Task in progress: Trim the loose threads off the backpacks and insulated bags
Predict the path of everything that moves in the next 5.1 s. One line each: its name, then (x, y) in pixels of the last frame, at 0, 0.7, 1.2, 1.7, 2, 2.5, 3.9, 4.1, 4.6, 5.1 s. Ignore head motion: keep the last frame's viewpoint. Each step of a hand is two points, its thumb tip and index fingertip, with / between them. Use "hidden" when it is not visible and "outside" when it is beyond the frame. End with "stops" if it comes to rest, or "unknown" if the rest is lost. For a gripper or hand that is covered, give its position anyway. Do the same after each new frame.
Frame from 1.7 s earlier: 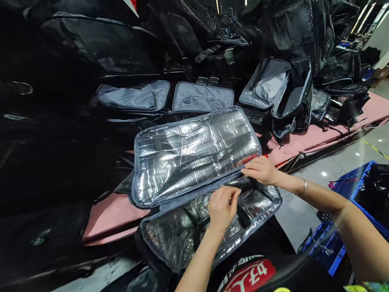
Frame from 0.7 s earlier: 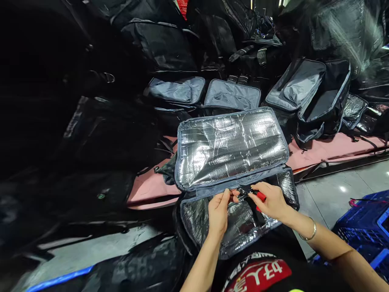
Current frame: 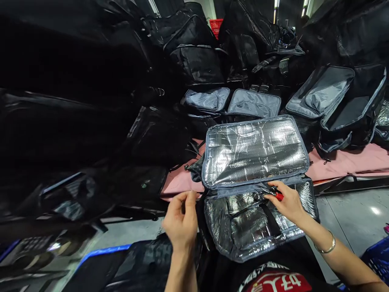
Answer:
red-handled thread snips: (274, 192) (265, 186) (269, 184) hidden hidden hidden (252, 186) (265, 185) (293, 197) (291, 200)
left hand: (199, 194)/(202, 193) (216, 194)/(213, 196) (235, 189)/(236, 185) (236, 184)/(236, 188) (236, 184)/(235, 188) (236, 185)/(236, 188) (238, 188)/(238, 191) (236, 188)/(236, 191) (249, 188)/(256, 186) (248, 197)/(258, 195)
right hand: (267, 195)/(268, 185) (270, 183)/(257, 182) (256, 181)/(259, 182) (260, 182)/(256, 181) (258, 183)/(254, 185) (255, 182)/(255, 184) (254, 186)/(254, 184) (266, 185)/(264, 183) (283, 192)/(281, 191) (281, 187)/(286, 197)

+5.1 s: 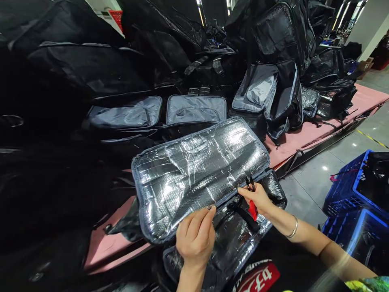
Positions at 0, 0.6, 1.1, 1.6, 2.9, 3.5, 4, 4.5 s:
left hand: (206, 216)/(216, 209) (231, 211)/(232, 206) (230, 197)/(230, 207) (230, 198)/(230, 209) (231, 198)/(231, 208) (232, 198)/(231, 208) (232, 198)/(231, 209) (230, 199)/(230, 213)
right hand: (238, 190)/(248, 196) (239, 189)/(245, 194) (244, 196)/(244, 194) (242, 203)/(244, 199) stops

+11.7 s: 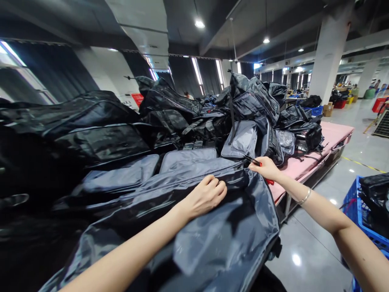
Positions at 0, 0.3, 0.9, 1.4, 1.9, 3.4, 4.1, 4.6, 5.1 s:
red-handled thread snips: (257, 164) (253, 175) (250, 168) (248, 164) (209, 190) (201, 191) outside (229, 248) (222, 221)
black backpack with grey lining: (194, 223) (186, 243) (203, 242) (195, 240) (196, 249) (188, 267) (181, 274) (182, 272) (161, 221)
left hand: (221, 190)/(223, 190) (232, 193)/(231, 193) (219, 194)/(218, 196) (134, 231)/(126, 243) (168, 203)/(173, 203) (165, 213)/(172, 212) (167, 198)/(166, 198) (157, 204)/(157, 207) (136, 275)/(143, 266)
right hand: (251, 167)/(250, 170) (245, 177)/(249, 182) (243, 174)/(243, 171) (242, 167)/(245, 169) (205, 191)/(204, 192) (195, 196)/(194, 195) outside (234, 238)/(216, 236) (230, 226)/(216, 233)

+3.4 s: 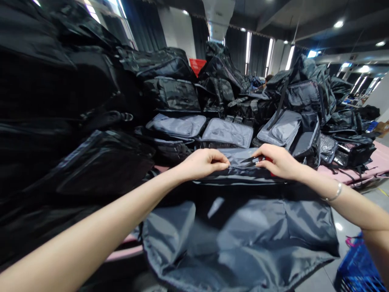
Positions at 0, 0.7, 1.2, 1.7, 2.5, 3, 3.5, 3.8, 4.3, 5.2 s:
red-handled thread snips: (261, 161) outside (265, 220) (256, 194) (269, 239) (268, 248) (263, 252) stops
black backpack with grey lining: (240, 217) (234, 220) (233, 219) (215, 171) (222, 201) (221, 204) stops
left hand: (228, 167)/(228, 168) (229, 154)/(224, 154) (228, 156)/(223, 158) (197, 202)/(203, 199) (229, 261)/(230, 255) (247, 245)/(246, 247) stops
right hand: (256, 163)/(254, 161) outside (271, 213)/(254, 204) (262, 201)/(249, 201) (261, 225)/(267, 240) (262, 251)/(263, 245) (261, 257)/(260, 250) (262, 254)/(261, 248) (261, 255)/(260, 247) (263, 254)/(260, 245)

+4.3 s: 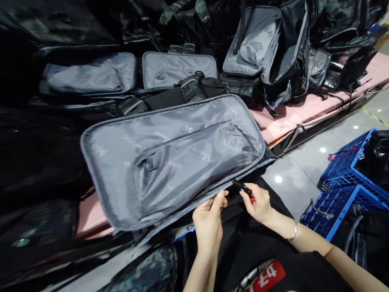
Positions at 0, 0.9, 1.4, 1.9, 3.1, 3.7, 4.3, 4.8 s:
red-handled thread snips: (246, 190) (247, 189) (237, 191) (240, 190) (255, 182) (251, 178) (241, 181) (238, 183)
left hand: (225, 192)/(224, 193) (224, 193)/(224, 193) (224, 194)/(223, 194) (223, 194)/(223, 193) (221, 202)/(221, 196) (210, 178)/(213, 183) (208, 174)/(212, 180) (209, 174)/(212, 180)
right hand: (243, 194)/(242, 188) (245, 192)/(241, 186) (237, 197)/(234, 192) (238, 195)/(236, 191) (241, 176)/(245, 183) (240, 177)/(240, 175) (241, 186)/(241, 177) (237, 186)/(236, 181)

